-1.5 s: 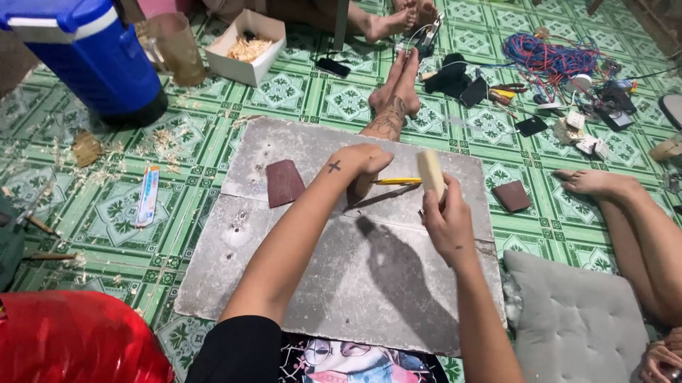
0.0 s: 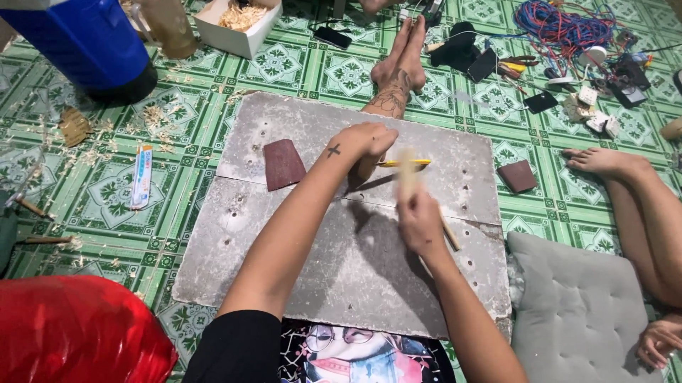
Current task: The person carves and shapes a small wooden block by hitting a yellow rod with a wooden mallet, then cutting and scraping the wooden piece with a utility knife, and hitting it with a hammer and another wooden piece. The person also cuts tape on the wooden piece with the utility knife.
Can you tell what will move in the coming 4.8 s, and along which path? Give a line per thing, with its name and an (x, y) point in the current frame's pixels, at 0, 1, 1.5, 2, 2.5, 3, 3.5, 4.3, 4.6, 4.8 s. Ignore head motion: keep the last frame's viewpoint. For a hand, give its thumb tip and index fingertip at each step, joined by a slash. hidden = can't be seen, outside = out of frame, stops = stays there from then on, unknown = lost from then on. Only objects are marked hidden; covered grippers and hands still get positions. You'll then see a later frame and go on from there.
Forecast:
yellow utility knife: (403, 163) (397, 163) (396, 163) (398, 161) (396, 164) (389, 166) (392, 164) (393, 166) (390, 178) (390, 178)
tapered pale wooden piece: (407, 181) (420, 173) (408, 176) (440, 163) (408, 171) (420, 163) (418, 170) (419, 155) (432, 145) (419, 169)
left hand: (394, 134)/(383, 159) (392, 137)/(382, 159) (390, 136)/(382, 157) (396, 137)/(384, 157) (392, 135)/(383, 133) stops
right hand: (399, 193)/(405, 209) (412, 180)/(405, 193) (404, 189)/(399, 199) (422, 179)/(419, 197) (409, 182)/(412, 197) (417, 168)/(421, 190) (415, 179)/(422, 198) (414, 175)/(420, 192) (428, 152)/(428, 178) (420, 176)/(427, 196)

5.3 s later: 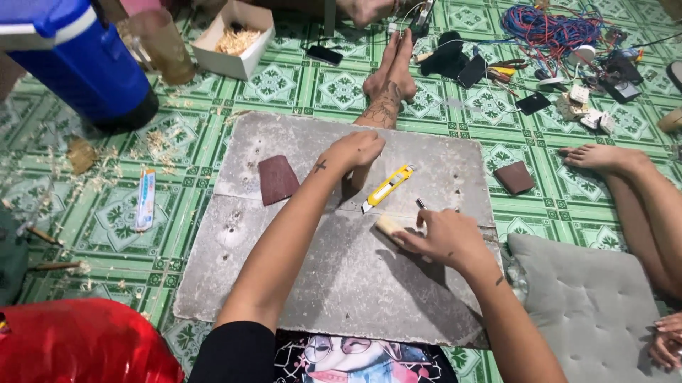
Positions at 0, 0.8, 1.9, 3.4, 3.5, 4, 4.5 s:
yellow utility knife: (388, 187) (401, 194) (400, 178) stops
small carved wooden block: (357, 178) (370, 173) (374, 176) stops
left hand: (382, 143)/(374, 147) (381, 146)/(386, 139) (377, 154)/(397, 161) (376, 157)/(393, 163) stops
right hand: (400, 234)/(424, 231) (405, 197)/(398, 188) (396, 181)/(395, 172) (398, 187)/(394, 178) stops

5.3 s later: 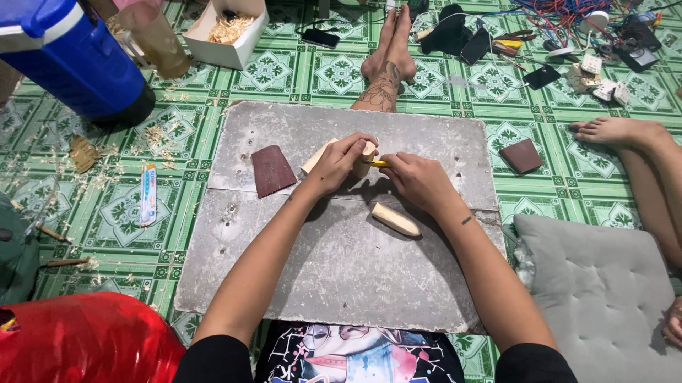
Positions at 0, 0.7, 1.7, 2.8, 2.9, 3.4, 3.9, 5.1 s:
tapered pale wooden piece: (395, 219) (395, 218) (416, 168) (422, 166) (403, 176) (426, 168) (427, 157) (411, 167)
right hand: (385, 170)/(383, 161) (400, 230)/(401, 211) (400, 182)/(402, 194) (408, 181)/(413, 198) (396, 187)/(404, 205) (406, 186)/(410, 204) (417, 170)/(415, 189) (398, 192)/(402, 202)

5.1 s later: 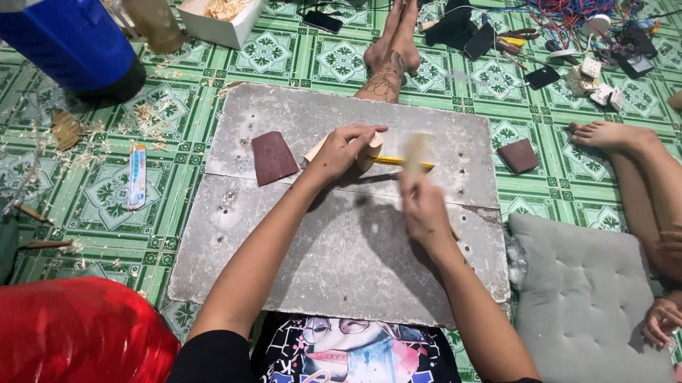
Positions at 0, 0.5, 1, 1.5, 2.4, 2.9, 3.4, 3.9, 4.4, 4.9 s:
tapered pale wooden piece: (416, 162) (399, 172) (399, 177) (380, 211) (380, 211) (380, 211) (380, 211) (380, 209) (422, 157) (417, 163)
right hand: (403, 187)/(405, 197) (391, 184)/(402, 205) (394, 188)/(405, 208) (399, 203)/(410, 209) (415, 175)/(396, 157) (411, 169)/(414, 162) (412, 173)/(414, 160) (385, 225)/(387, 203) (412, 171)/(413, 159) (411, 170)/(412, 183)

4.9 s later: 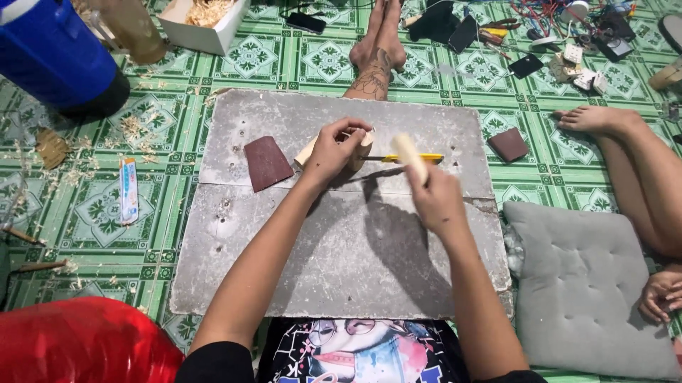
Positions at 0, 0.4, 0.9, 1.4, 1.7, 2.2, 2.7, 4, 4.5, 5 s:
tapered pale wooden piece: (410, 161) (425, 144) (390, 165) (440, 139) (443, 146) (427, 147) (395, 162) (379, 173) (381, 176) (391, 172)
right hand: (405, 168)/(407, 180) (415, 157)/(416, 174) (386, 173)/(393, 192) (426, 154)/(416, 167) (422, 158)/(417, 173) (413, 160)/(416, 180) (389, 172)/(399, 193) (372, 187)/(386, 209) (378, 190)/(394, 202) (387, 183)/(399, 207)

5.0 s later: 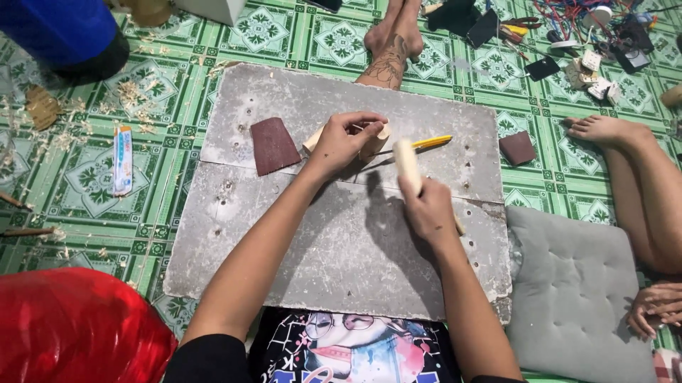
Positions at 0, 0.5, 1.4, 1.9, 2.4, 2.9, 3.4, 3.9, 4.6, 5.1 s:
yellow utility knife: (415, 145) (413, 148) (411, 151) (411, 151) (411, 158) (444, 121) (426, 136) (401, 156) (402, 150) (401, 150)
tapered pale wooden piece: (408, 168) (395, 177) (412, 163) (398, 198) (398, 214) stops
small carved wooden block: (373, 143) (377, 142) (375, 142) (376, 139) (366, 141) (365, 161) (362, 135) (369, 139) (376, 135) (376, 135)
left hand: (384, 128)/(386, 121) (386, 127)/(388, 120) (383, 128)/(387, 120) (383, 122)/(388, 116) (352, 123)/(367, 125) (350, 163)/(361, 140) (369, 156)/(374, 120) (385, 163)/(380, 128) (404, 155)/(388, 130) (403, 155)/(389, 139)
right hand: (402, 179)/(409, 205) (385, 193)/(398, 215) (407, 172)/(416, 191) (407, 211)/(405, 192) (412, 167)/(404, 153) (438, 133)/(445, 114) (420, 144)/(428, 128) (399, 166)/(400, 147) (404, 160)/(402, 138) (403, 160)/(403, 138)

